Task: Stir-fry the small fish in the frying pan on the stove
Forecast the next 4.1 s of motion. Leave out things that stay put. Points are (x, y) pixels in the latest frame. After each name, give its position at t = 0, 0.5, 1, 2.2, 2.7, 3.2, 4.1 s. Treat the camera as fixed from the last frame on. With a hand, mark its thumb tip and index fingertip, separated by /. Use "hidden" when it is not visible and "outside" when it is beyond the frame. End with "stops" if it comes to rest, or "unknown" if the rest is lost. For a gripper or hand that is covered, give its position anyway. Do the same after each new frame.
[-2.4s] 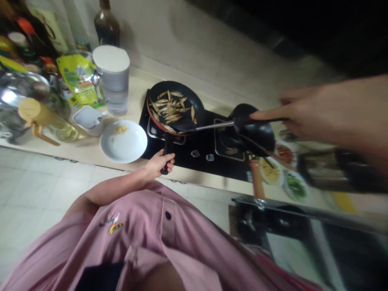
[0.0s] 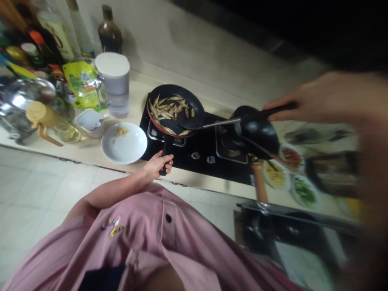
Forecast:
black spatula with metal shaft: (229, 122) (228, 103) (217, 112) (203, 141) (201, 131) (202, 131) (197, 125)
right hand: (259, 119)/(266, 109) (257, 106)/(259, 99) (231, 123)/(231, 120) (221, 175)/(219, 165) (213, 157)/(214, 150) (213, 154)/(214, 147) (205, 147)/(207, 141)

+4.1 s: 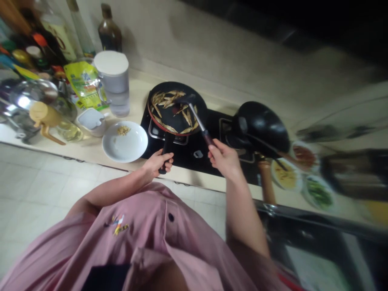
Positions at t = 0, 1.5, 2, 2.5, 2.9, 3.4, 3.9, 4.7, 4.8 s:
black spatula with metal shaft: (199, 122) hidden (204, 129) (205, 129) (206, 129) (200, 126) (194, 122) (195, 117) (188, 116)

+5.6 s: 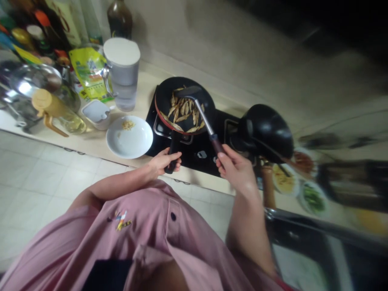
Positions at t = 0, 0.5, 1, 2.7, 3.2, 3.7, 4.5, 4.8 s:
black spatula with metal shaft: (207, 123) (205, 140) (206, 139) (197, 137) (214, 143) (232, 149) (232, 145) (231, 143)
right hand: (217, 153)/(219, 144) (230, 171)/(231, 159) (226, 168)/(227, 158) (218, 165)/(217, 154) unknown

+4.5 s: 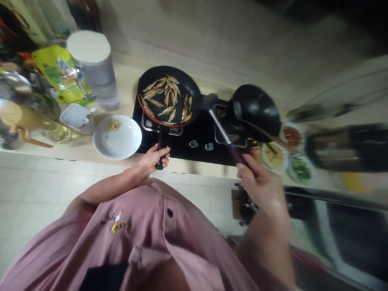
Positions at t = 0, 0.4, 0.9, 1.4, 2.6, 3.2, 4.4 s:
black spatula with metal shaft: (218, 133) (218, 131) (214, 134) (206, 134) (203, 127) (192, 125) (190, 118)

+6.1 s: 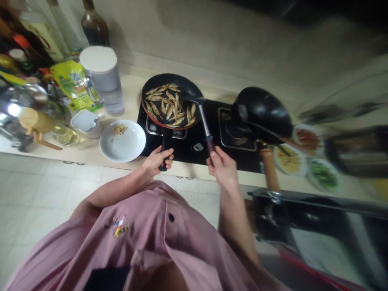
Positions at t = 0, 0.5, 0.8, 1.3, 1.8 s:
black spatula with metal shaft: (205, 124) (200, 124) (210, 129) (204, 127) (213, 123)
right hand: (209, 151)/(213, 145) (207, 147)/(210, 142) (216, 156)/(219, 150) (213, 153)/(215, 147) (220, 150)/(224, 144)

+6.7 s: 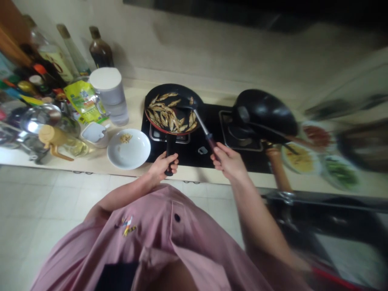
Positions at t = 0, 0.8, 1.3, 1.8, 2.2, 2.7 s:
black spatula with metal shaft: (202, 126) (209, 130) (209, 128) (212, 133) (216, 133) (213, 130)
right hand: (212, 148)/(216, 142) (218, 153)/(222, 147) (218, 154)/(223, 147) (227, 160)/(229, 151) (230, 160)/(233, 150) (229, 156)/(231, 147)

